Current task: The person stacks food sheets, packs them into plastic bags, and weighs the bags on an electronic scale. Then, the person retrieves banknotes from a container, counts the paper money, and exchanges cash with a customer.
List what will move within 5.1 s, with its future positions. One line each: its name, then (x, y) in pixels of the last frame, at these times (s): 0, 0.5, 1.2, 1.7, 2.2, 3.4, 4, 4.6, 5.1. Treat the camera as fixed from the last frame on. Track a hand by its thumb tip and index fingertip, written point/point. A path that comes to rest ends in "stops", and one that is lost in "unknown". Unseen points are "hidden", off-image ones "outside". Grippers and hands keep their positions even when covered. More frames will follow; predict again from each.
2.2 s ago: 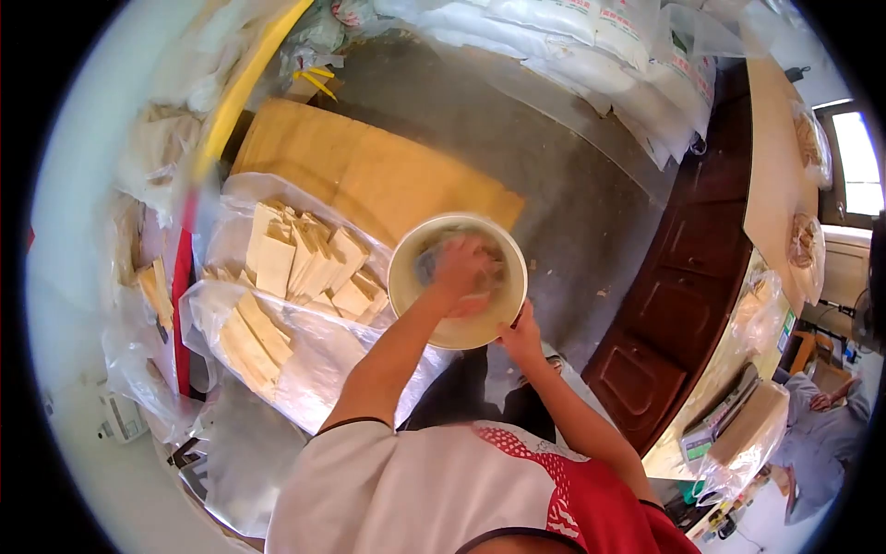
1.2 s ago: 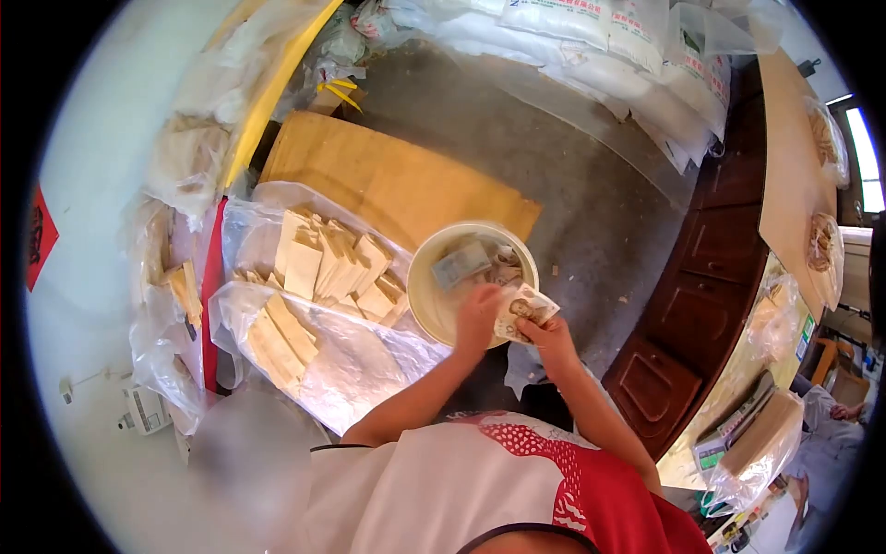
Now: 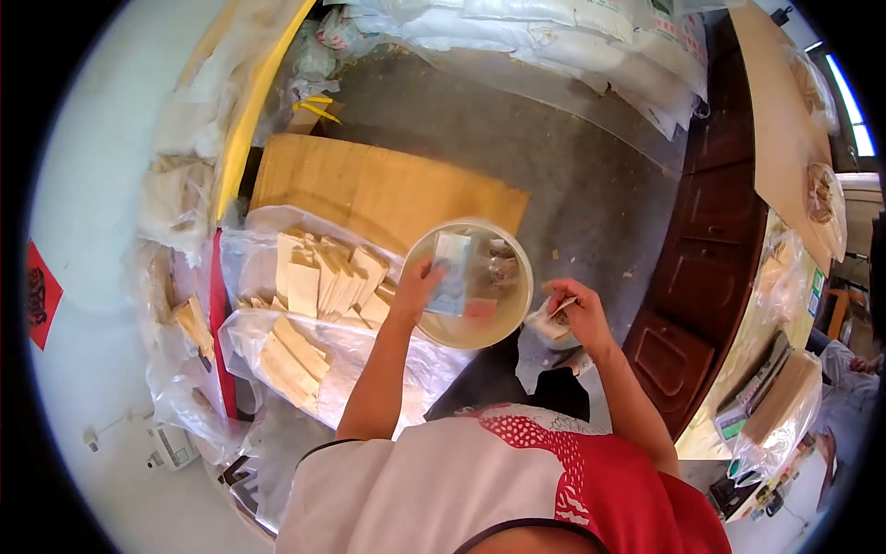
brown banknote: (554, 320) (517, 309) hidden hidden (808, 321) (800, 295) (815, 280) stops
stack of blue banknotes: (450, 273) (466, 293) (391, 279) (458, 251) (638, 267) (801, 255) (812, 242) (825, 259) (820, 238)
left hand: (444, 266)/(449, 262) (460, 287)/(467, 277) (382, 276)/(385, 271) (450, 249)/(452, 244) (640, 260)/(643, 259) (809, 249)/(806, 251) (818, 235)/(815, 236) (830, 253)/(826, 258) (824, 232)/(819, 235)
right hand: (563, 305)/(550, 281) (514, 279)/(511, 285) (457, 305)/(470, 296) (565, 278)/(557, 265) (813, 333)/(822, 324) (801, 301)/(800, 305) (811, 300)/(806, 296) (822, 271)/(819, 275) (813, 298)/(811, 298)

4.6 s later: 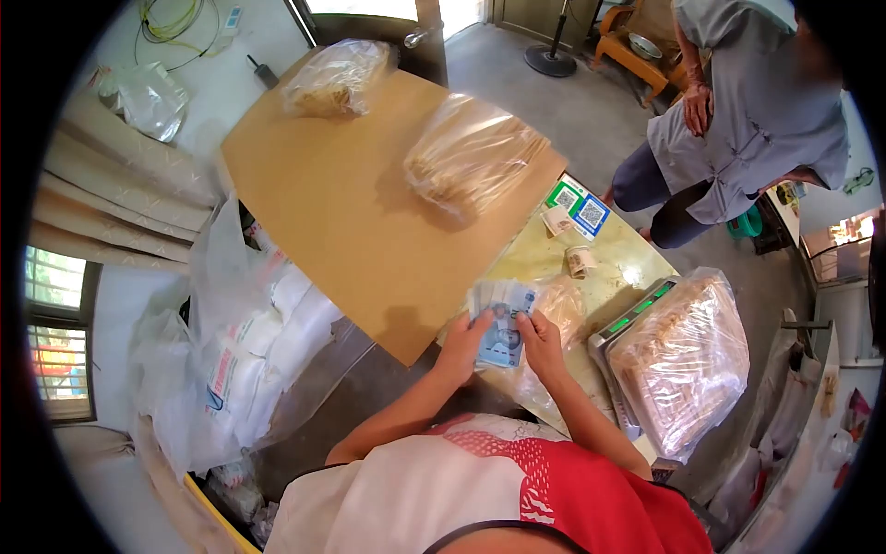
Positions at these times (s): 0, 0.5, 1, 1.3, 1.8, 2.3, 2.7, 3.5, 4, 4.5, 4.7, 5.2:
stack of blue banknotes: (500, 323) (473, 312) (494, 317) (519, 331) (508, 330) (499, 326) (487, 328) (486, 331) (472, 324) (428, 314) (426, 326) (437, 438)
small bunch of blue banknotes: hidden hidden hidden hidden hidden hidden (516, 406) (518, 410) (509, 404) (551, 239) (543, 240) (540, 331)
left hand: (492, 315)/(500, 311) (465, 301)/(472, 298) (483, 308)/(485, 298) (494, 329)/(505, 314) (502, 339)/(508, 336) (491, 337)/(501, 333) (480, 339)/(488, 330) (492, 354)/(494, 346) (463, 343)/(480, 328) (407, 327)/(422, 311) (406, 336)/(418, 322) (441, 471)/(453, 458)
right hand: (518, 319)/(521, 328) (573, 253)/(573, 254) (506, 323)/(510, 303) (525, 328)/(521, 307) (532, 329)/(534, 340) (544, 361)/(544, 353) (531, 379)/(524, 373) (526, 342)/(524, 342) (515, 369)/(510, 368) (561, 243)/(560, 232) (554, 255)/(557, 242) (455, 457)/(445, 445)

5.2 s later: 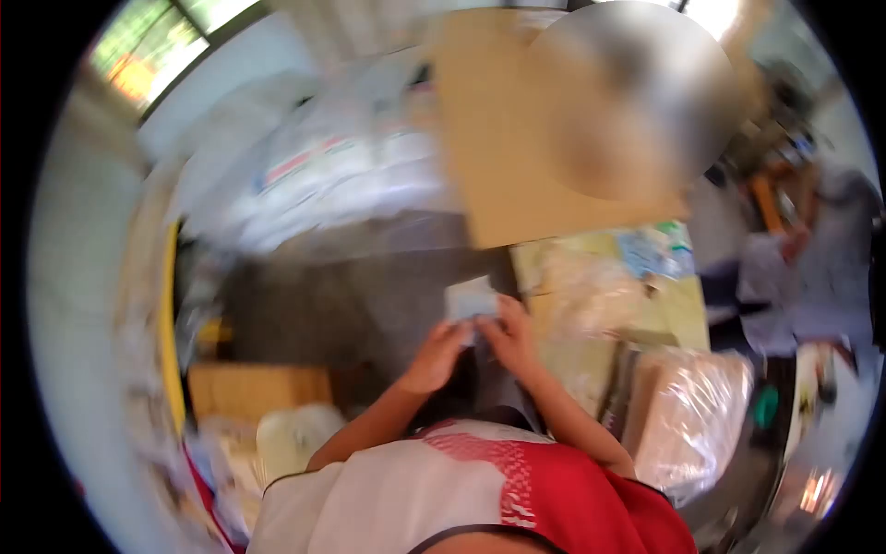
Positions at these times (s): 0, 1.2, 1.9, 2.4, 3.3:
stack of blue banknotes: (471, 303) (309, 461) (309, 461) (309, 461) hidden
pale purple banknote: hidden hidden (301, 436) (391, 401) (630, 272)
left hand: (464, 320)/(480, 321) (304, 433)/(302, 426) (300, 443)/(298, 437) (337, 423)/(334, 420) (350, 423)/(353, 422)
right hand: (483, 322)/(484, 304) (303, 445)/(305, 442) (312, 447)/(312, 442) (342, 453)/(343, 448) (630, 276)/(634, 271)

